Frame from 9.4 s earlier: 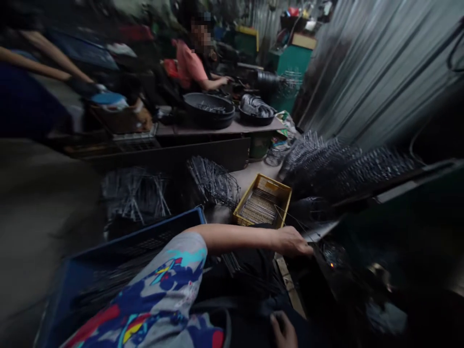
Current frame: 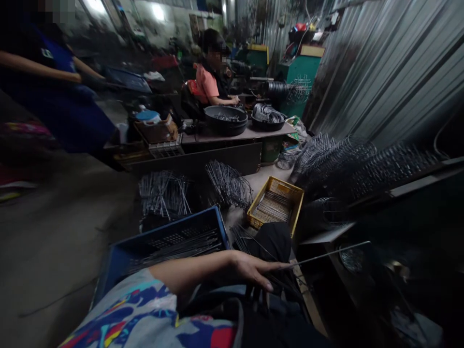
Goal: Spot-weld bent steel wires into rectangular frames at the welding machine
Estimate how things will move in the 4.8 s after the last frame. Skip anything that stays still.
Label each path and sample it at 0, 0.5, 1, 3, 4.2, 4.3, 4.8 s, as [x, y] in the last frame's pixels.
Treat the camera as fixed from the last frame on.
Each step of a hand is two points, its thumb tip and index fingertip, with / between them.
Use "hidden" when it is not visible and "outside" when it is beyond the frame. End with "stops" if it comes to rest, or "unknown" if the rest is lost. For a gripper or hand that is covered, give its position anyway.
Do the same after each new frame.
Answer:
rectangular steel wire frame: [330, 276] [329, 279] [328, 288] [341, 315] [346, 323] [347, 323] [351, 318]
short straight steel rod: hidden hidden outside outside [363, 338] [362, 338] [366, 331]
left hand: [270, 304]/[292, 266] [268, 259]/[279, 241] [278, 268]/[278, 245] unknown

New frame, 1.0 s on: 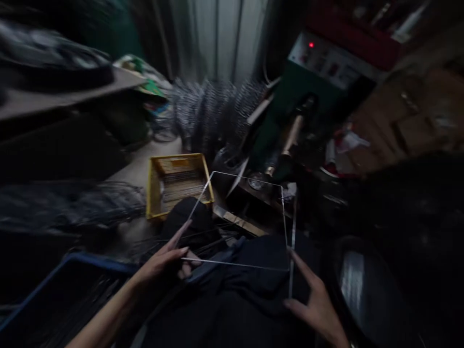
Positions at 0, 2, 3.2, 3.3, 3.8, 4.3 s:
rectangular steel wire frame: [241, 220] [251, 230] [254, 232] [255, 231] [256, 226] [257, 225]
short straight steel rod: [293, 242] [280, 232] [264, 230] [264, 230] [264, 225] [264, 226]
right hand: [282, 295]/[288, 252] [269, 278]/[272, 242] [253, 294]/[255, 251] [252, 293]/[255, 251] [254, 286]/[256, 245] [255, 282]/[258, 242]

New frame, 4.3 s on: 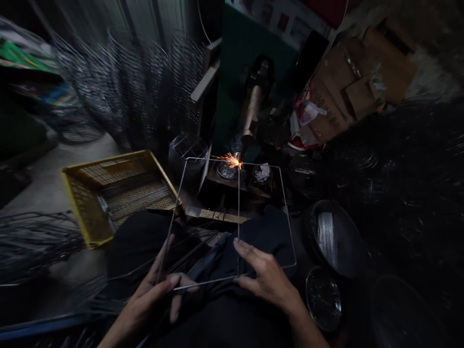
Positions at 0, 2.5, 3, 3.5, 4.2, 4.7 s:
rectangular steel wire frame: [231, 220] hidden hidden [240, 197] [238, 179] [235, 169]
right hand: [239, 280]/[234, 239] [332, 252]/[329, 250] [318, 280]/[318, 280] [321, 260]/[319, 259] [243, 181]/[243, 189] [237, 170]/[238, 177]

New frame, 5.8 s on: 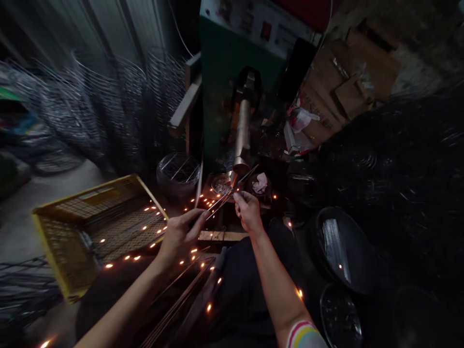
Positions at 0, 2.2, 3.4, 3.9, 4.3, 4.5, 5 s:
rectangular steel wire frame: hidden hidden hidden hidden [215, 275] [221, 275] [227, 278]
short straight steel rod: hidden hidden hidden [328, 245] [319, 250] [276, 269] [238, 268]
right hand: [234, 192]/[235, 200] [324, 230]/[322, 233] unknown

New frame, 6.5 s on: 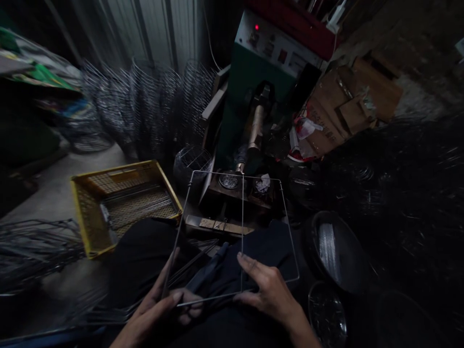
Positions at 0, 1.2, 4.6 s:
rectangular steel wire frame: [233, 234] [235, 186] [241, 203]
short straight steel rod: [242, 230] [241, 184] hidden
left hand: [183, 287]/[174, 257] [199, 227]/[193, 202] [224, 209]/[219, 212]
right hand: [237, 304]/[235, 255] [238, 234]/[241, 204] [329, 297]/[335, 306]

